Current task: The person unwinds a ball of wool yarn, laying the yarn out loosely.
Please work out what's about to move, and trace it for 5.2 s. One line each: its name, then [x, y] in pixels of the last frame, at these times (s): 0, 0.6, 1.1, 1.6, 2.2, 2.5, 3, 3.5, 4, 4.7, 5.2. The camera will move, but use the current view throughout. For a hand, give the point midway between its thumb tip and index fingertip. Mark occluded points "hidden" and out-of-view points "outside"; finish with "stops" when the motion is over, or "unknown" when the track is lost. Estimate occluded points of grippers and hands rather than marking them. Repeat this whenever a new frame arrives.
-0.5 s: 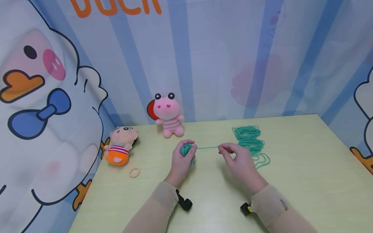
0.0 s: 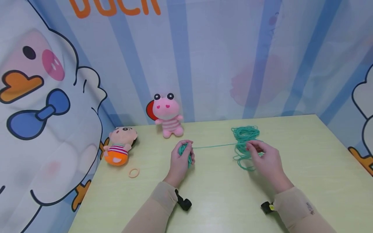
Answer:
right hand: [241, 142] [260, 148] [244, 146] [199, 155] [214, 147] [229, 144] [251, 143] [256, 146] [258, 152] [245, 148] [205, 150]

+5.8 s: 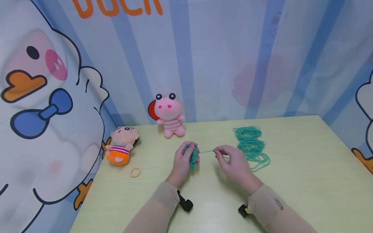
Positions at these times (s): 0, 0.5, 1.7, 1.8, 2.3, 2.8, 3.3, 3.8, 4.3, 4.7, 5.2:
right hand: [212, 149] [226, 146] [256, 144] [256, 145] [260, 148] [257, 153] [215, 150] [205, 154] [222, 151] [240, 149] [257, 145]

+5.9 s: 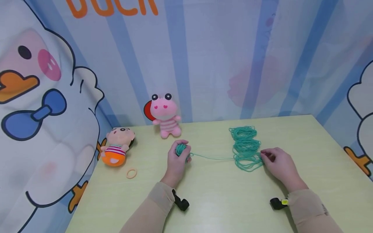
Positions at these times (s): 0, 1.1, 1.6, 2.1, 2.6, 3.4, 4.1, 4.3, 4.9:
right hand: [255, 151] [198, 156] [210, 148] [237, 143] [254, 146] [238, 146] [198, 155] [203, 152] [230, 144]

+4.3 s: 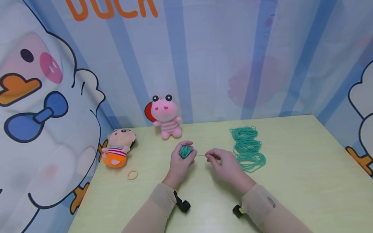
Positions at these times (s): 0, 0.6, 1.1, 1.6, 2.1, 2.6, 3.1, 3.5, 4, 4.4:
right hand: [204, 153] [231, 144] [251, 144] [258, 152] [226, 148] [200, 157] [220, 148] [239, 144] [255, 145] [258, 152]

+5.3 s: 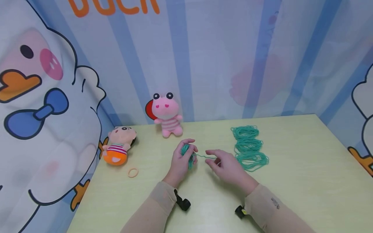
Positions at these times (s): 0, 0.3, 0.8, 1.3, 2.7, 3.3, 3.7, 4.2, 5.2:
green yarn ball: [187, 153] [187, 153] [186, 152] [184, 151] [185, 152] [185, 153] [183, 151] [182, 151] [180, 151]
right hand: [205, 153] [200, 155] [225, 144] [250, 143] [209, 152] [201, 153] [223, 145] [245, 143] [260, 150]

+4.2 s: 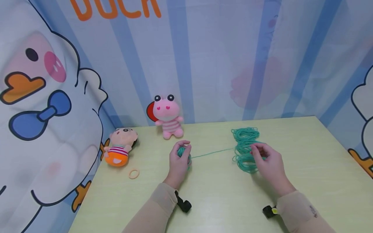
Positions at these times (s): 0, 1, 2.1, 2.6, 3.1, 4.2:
right hand: [245, 145] [261, 152] [203, 154] [198, 157] [213, 149] [259, 143]

